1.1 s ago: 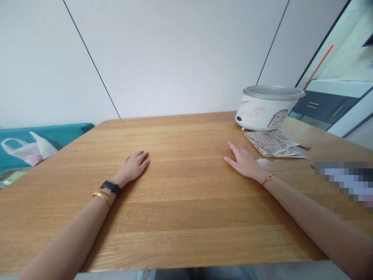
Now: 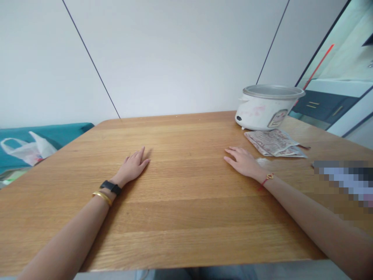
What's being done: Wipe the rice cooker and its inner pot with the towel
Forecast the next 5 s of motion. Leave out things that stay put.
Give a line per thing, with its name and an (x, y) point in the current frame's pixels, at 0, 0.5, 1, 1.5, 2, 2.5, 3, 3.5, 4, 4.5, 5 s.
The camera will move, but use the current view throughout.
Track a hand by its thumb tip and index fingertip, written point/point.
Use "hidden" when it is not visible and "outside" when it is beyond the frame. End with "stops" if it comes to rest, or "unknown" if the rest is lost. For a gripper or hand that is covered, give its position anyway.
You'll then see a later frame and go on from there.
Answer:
right hand: (225, 157)/(225, 151) (225, 157)/(225, 149) (225, 157)/(225, 150) (225, 157)/(225, 151) (225, 157)/(226, 146) (225, 157)/(226, 144) (225, 157)/(228, 140) (225, 156)/(228, 141) (225, 157)/(225, 146) (225, 157)/(225, 147) (225, 157)/(229, 140)

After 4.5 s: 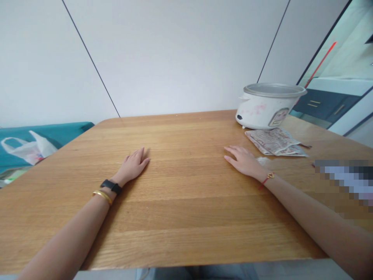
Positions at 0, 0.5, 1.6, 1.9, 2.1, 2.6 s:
right hand: (226, 156)/(225, 146) (226, 156)/(230, 139) (226, 156)/(226, 143) (226, 156)/(227, 141) (226, 156)/(225, 148) (226, 156)/(225, 146)

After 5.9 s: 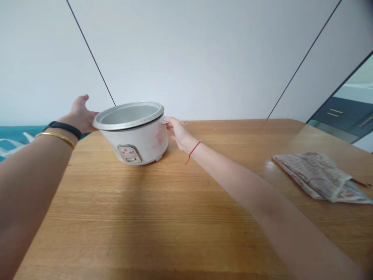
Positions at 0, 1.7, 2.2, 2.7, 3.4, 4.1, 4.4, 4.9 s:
patterned towel: (318, 177) hidden (109, 201) stops
right hand: (166, 120)/(165, 123) (260, 179)/(257, 176) (256, 186)/(260, 164) (256, 188)/(254, 171) (257, 190)/(253, 173) stops

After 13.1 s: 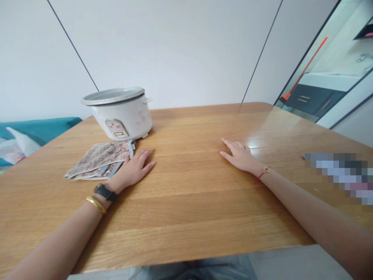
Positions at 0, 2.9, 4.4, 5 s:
metal inner pot: (114, 96) (114, 96) (188, 83) (139, 112)
patterned towel: (100, 161) (131, 161) (208, 153) (207, 158)
left hand: (154, 162)/(152, 151) (126, 155)/(121, 156) (173, 72)/(170, 68) (107, 123)/(100, 111)
right hand: (222, 152)/(221, 141) (198, 166)/(194, 148) (200, 159)/(192, 153) (203, 161)/(202, 156)

